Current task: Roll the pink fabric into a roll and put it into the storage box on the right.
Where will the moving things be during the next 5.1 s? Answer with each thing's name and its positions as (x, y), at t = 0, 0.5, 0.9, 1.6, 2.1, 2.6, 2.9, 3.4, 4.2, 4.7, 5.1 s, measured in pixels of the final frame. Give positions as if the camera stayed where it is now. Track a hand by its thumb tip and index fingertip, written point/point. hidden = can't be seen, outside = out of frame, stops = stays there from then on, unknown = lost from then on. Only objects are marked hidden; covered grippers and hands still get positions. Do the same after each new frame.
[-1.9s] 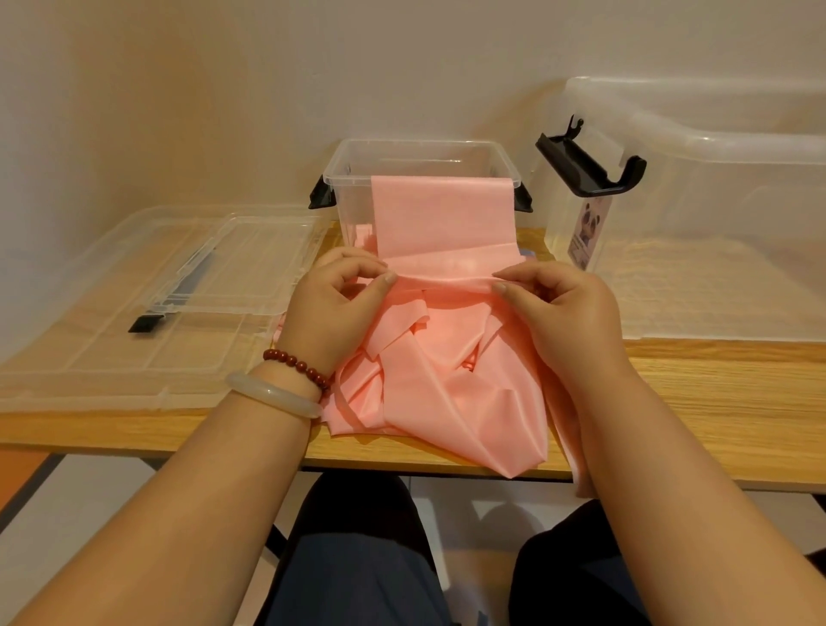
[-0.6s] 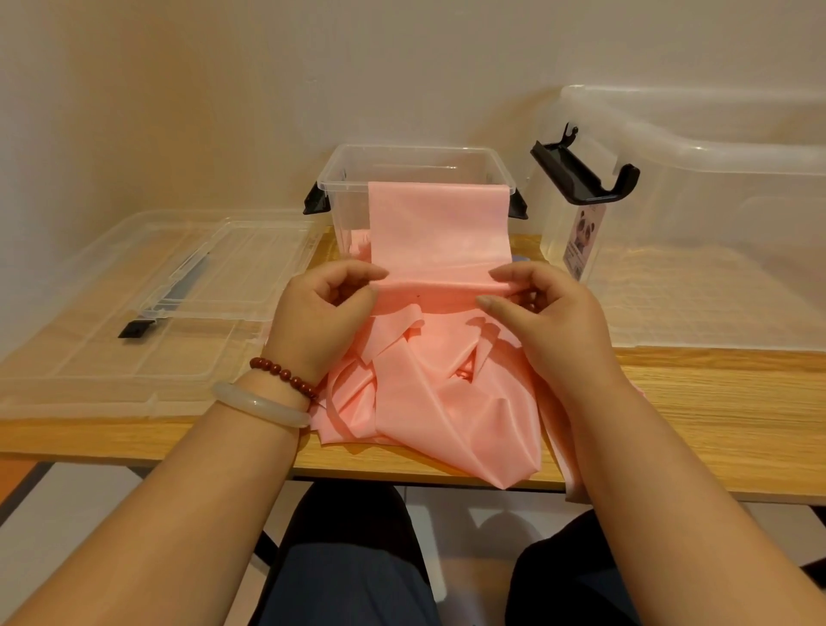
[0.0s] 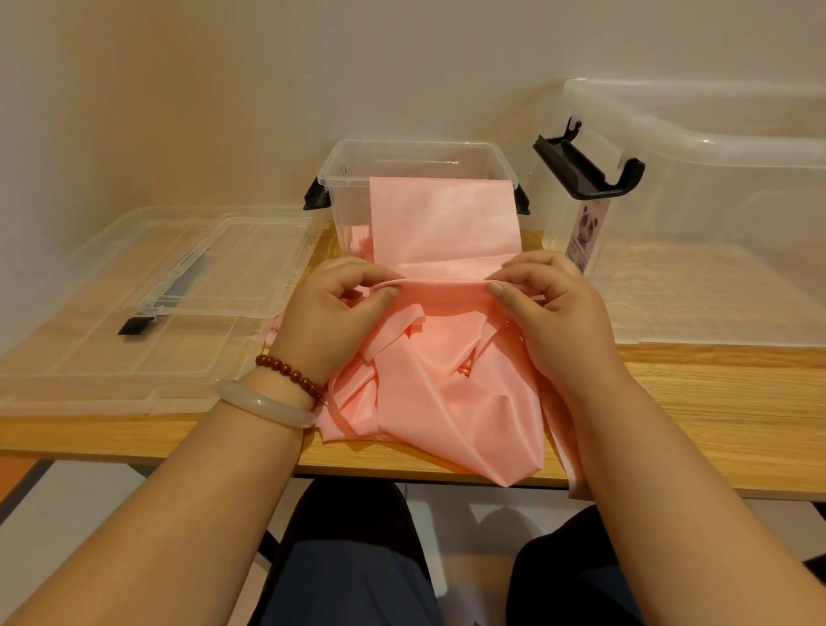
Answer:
left hand: (395, 287)/(404, 274) (386, 288)/(399, 269) (383, 281)/(389, 261) (384, 291)/(387, 270) (379, 273)/(388, 264) (381, 280)/(391, 267) (376, 273)/(386, 266) (379, 277)/(384, 269) (383, 280)/(387, 271) (380, 278)/(383, 268) (376, 276)/(383, 273)
right hand: (489, 282)/(484, 279) (491, 280)/(501, 270) (506, 267)/(513, 259) (497, 287)/(499, 270) (504, 271)/(507, 262) (499, 283)/(495, 267) (507, 271)/(503, 265) (505, 276)/(498, 270) (501, 280)/(496, 271) (501, 278)/(503, 278) (501, 276)/(494, 277)

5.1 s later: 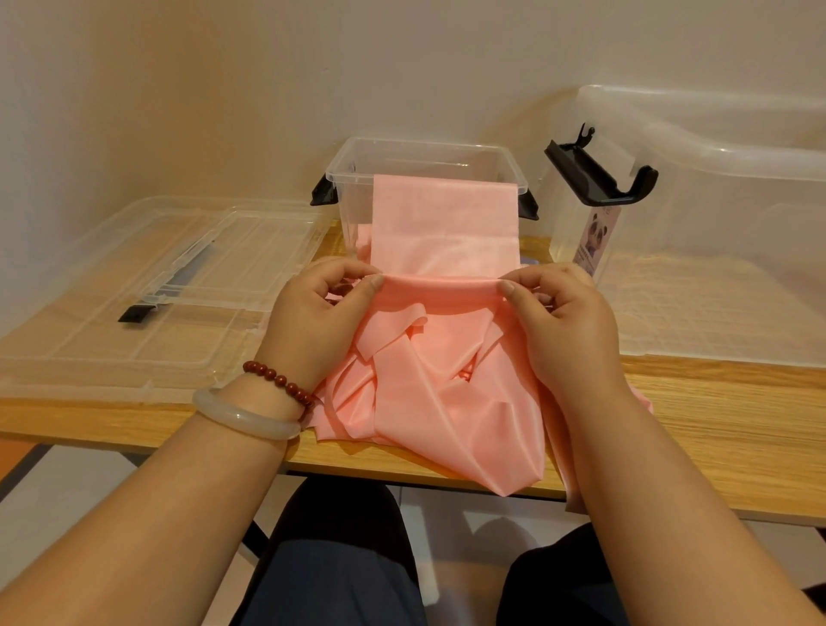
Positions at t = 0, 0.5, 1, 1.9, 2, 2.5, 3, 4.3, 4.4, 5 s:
left hand: (379, 274)/(386, 271) (380, 279)/(380, 266) (369, 270)/(375, 263) (375, 271)/(384, 268) (372, 270)/(379, 264) (379, 289)/(385, 253) (377, 278)/(381, 256) (379, 279)/(377, 262) (378, 275)/(381, 268) (380, 279)/(380, 260)
right hand: (506, 281)/(499, 281) (509, 278)/(509, 272) (495, 286)/(498, 270) (505, 278)/(502, 278) (504, 277)/(508, 267) (504, 280)/(504, 262) (499, 279)/(501, 258) (507, 279)/(503, 269) stops

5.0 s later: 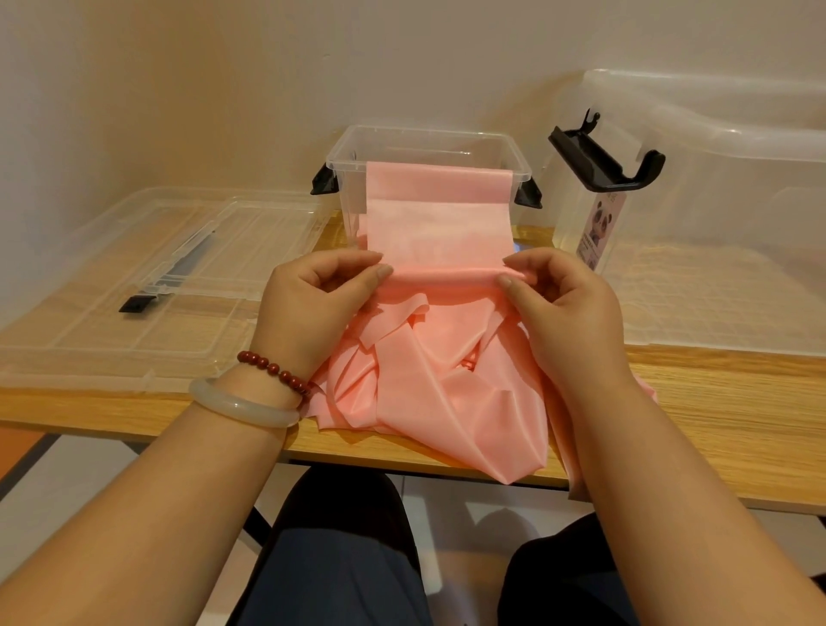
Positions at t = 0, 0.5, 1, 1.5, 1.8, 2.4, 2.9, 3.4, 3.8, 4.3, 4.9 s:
right hand: (503, 272)/(505, 257) (510, 266)/(507, 258) (509, 263)/(500, 246) (500, 273)/(505, 247) (509, 261)/(504, 253) (519, 256)/(518, 254) (507, 266)/(510, 253) (510, 260)/(519, 250) (514, 263)/(507, 248) (514, 262)/(513, 229) (512, 264)/(510, 239)

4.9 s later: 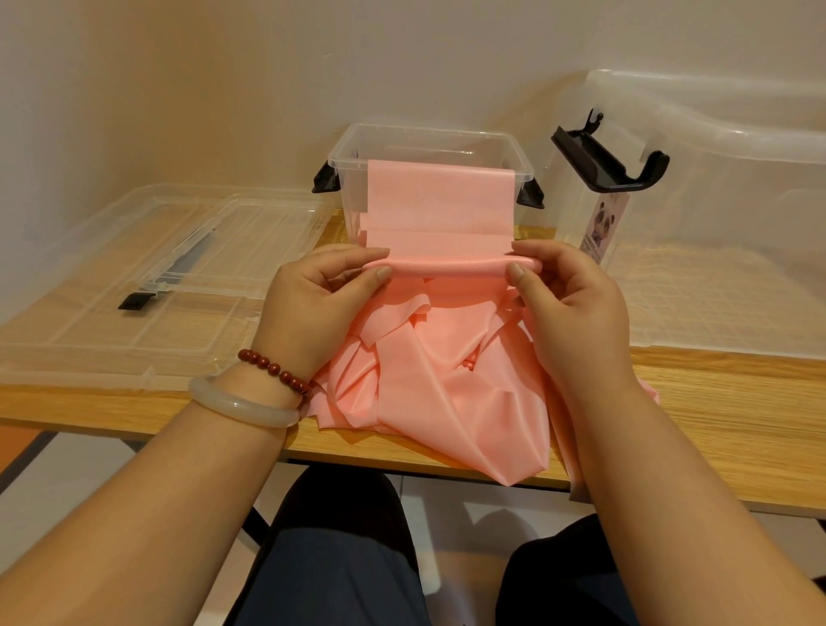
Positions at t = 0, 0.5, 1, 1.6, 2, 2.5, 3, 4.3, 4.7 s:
right hand: (515, 264)/(512, 239) (517, 264)/(515, 250) (522, 261)/(511, 250) (512, 271)/(513, 255) (519, 259)/(523, 245) (517, 263)/(515, 250) (518, 262)/(517, 258) (511, 265)/(506, 254) (517, 259)/(517, 245)

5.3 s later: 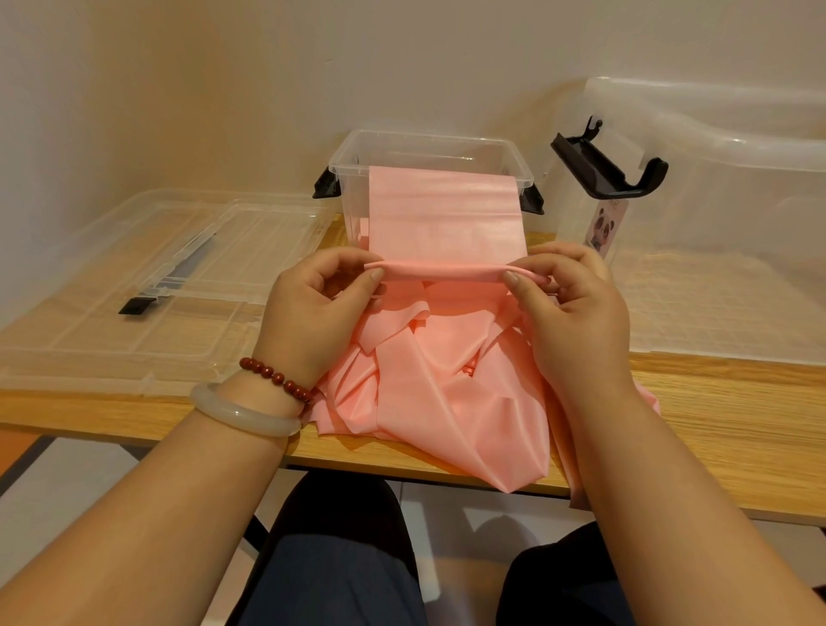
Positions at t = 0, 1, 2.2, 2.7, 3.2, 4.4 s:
left hand: (377, 272)/(385, 257) (387, 282)/(387, 273) (383, 279)/(387, 264) (384, 276)/(386, 262) (378, 272)/(375, 259) (374, 266)/(380, 237)
right hand: (505, 271)/(506, 266) (511, 269)/(524, 253) (493, 278)/(518, 225) (518, 261)/(511, 255) (491, 283)/(501, 266) (510, 271)/(513, 250)

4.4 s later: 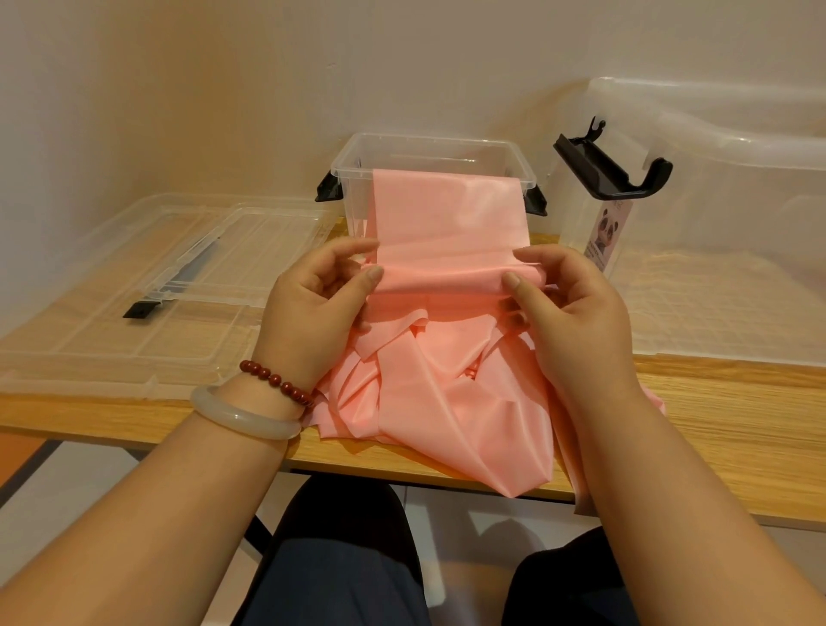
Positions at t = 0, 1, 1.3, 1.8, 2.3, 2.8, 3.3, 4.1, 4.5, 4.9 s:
right hand: (512, 273)/(515, 252) (502, 279)/(510, 253) (513, 267)/(511, 266) (506, 276)/(512, 251) (528, 264)/(530, 244) (515, 274)/(517, 265) (507, 275)/(515, 250) (515, 276)/(521, 248) (510, 273)/(520, 246) (505, 277)/(534, 220)

